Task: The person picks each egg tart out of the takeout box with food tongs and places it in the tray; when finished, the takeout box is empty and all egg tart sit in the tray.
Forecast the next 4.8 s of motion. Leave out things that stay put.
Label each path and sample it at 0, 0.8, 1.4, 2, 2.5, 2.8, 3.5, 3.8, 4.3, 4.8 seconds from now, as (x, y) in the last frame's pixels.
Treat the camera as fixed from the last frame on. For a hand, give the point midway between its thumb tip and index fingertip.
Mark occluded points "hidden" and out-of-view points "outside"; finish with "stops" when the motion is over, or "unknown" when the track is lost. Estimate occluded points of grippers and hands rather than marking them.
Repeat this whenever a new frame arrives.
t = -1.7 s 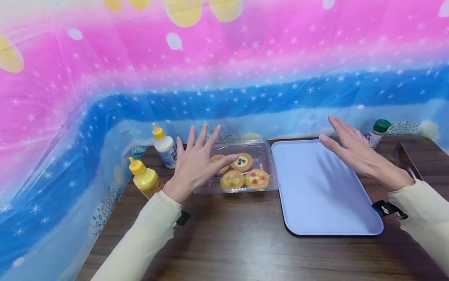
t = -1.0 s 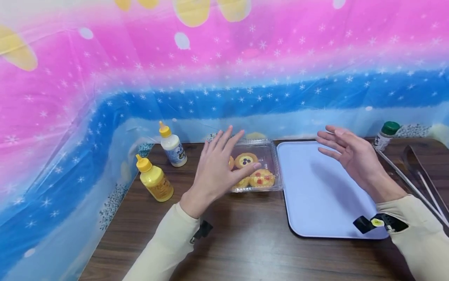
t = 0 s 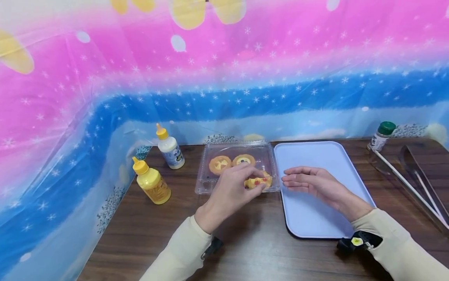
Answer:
left hand: (258, 179) (261, 188) (262, 187) (263, 187) (263, 186) stops
right hand: (281, 172) (274, 187) (273, 188) (274, 189) (273, 191) (273, 191) (273, 191) (272, 191) (274, 189) (276, 188)

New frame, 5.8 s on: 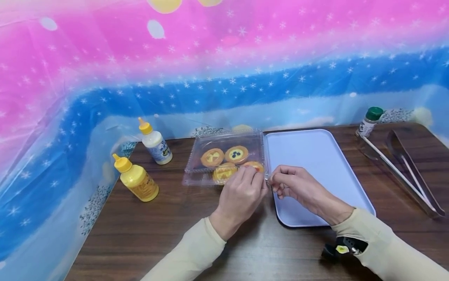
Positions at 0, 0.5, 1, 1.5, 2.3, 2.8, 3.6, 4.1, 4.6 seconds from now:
left hand: (253, 175) (253, 174) (256, 178) (256, 175) (234, 160) (213, 163) (197, 166) (193, 171) (190, 172)

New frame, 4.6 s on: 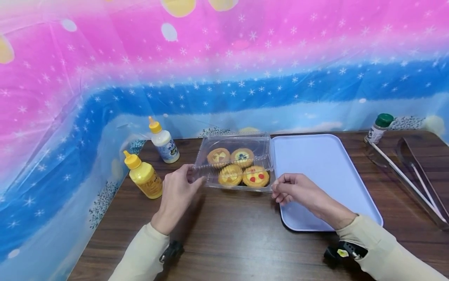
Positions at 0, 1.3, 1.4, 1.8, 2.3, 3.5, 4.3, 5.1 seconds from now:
clear plastic takeout box: (234, 162) (234, 162) (234, 162) (235, 164) (234, 163) (237, 178) (236, 186) (235, 186)
egg tart with yellow-orange fruit pieces: (219, 158) (218, 159) (218, 159) (217, 164) (216, 170) (215, 188) stops
left hand: (197, 171) (190, 164) (190, 162) (185, 145) (184, 125) (196, 120) (201, 137) (202, 139)
right hand: (266, 186) (271, 169) (270, 170) (270, 175) (271, 180) (272, 202) (272, 208) (269, 206)

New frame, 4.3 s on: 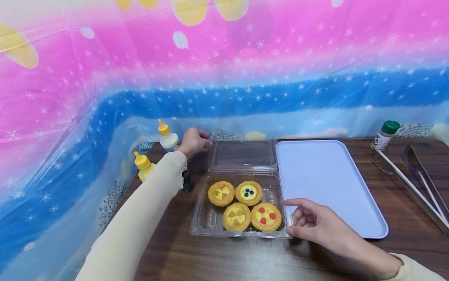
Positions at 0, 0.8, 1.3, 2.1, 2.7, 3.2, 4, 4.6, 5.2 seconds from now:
metal food tongs: (415, 182) (415, 182) (415, 182) (415, 182) (415, 182) (415, 182) (415, 182) (411, 180) (411, 173)
left hand: (208, 141) (208, 142) (207, 152) (202, 171) stops
right hand: (277, 211) (274, 210) (275, 209) (275, 208) (275, 208) (313, 174) (398, 154) (408, 173) (401, 173)

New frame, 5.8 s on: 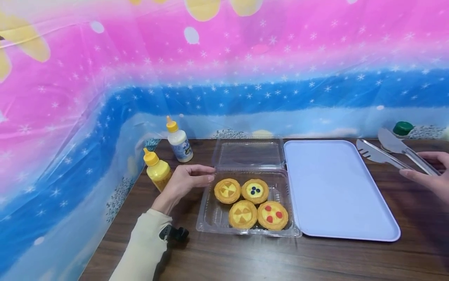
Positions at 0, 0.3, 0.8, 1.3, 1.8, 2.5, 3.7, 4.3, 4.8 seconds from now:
metal food tongs: (400, 156) (371, 152) (322, 158) (281, 175) (258, 185) (250, 189) (248, 190) (251, 185) (262, 176)
egg tart with yellow-orange fruit pieces: (227, 190) (227, 190) (227, 190) (227, 190) (227, 190) (227, 190) (226, 192) (230, 185) (238, 173)
right hand: (399, 160) (372, 155) (319, 162) (281, 177) (259, 185) (251, 188) (247, 191) (253, 185) (264, 178)

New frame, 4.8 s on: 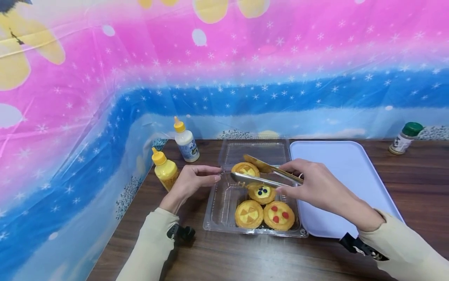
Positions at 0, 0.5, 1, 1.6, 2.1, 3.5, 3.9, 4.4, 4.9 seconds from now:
metal food tongs: (269, 175) (291, 157) (312, 142) (323, 140) (323, 144) (322, 141) (311, 149) (295, 174) (288, 193)
egg tart with yellow-orange fruit pieces: (245, 173) (265, 154) (290, 136) (306, 136) (307, 142) (306, 146) stops
right hand: (270, 178) (290, 163) (311, 147) (321, 146) (322, 150) (321, 148) (311, 154) (298, 176) (287, 193)

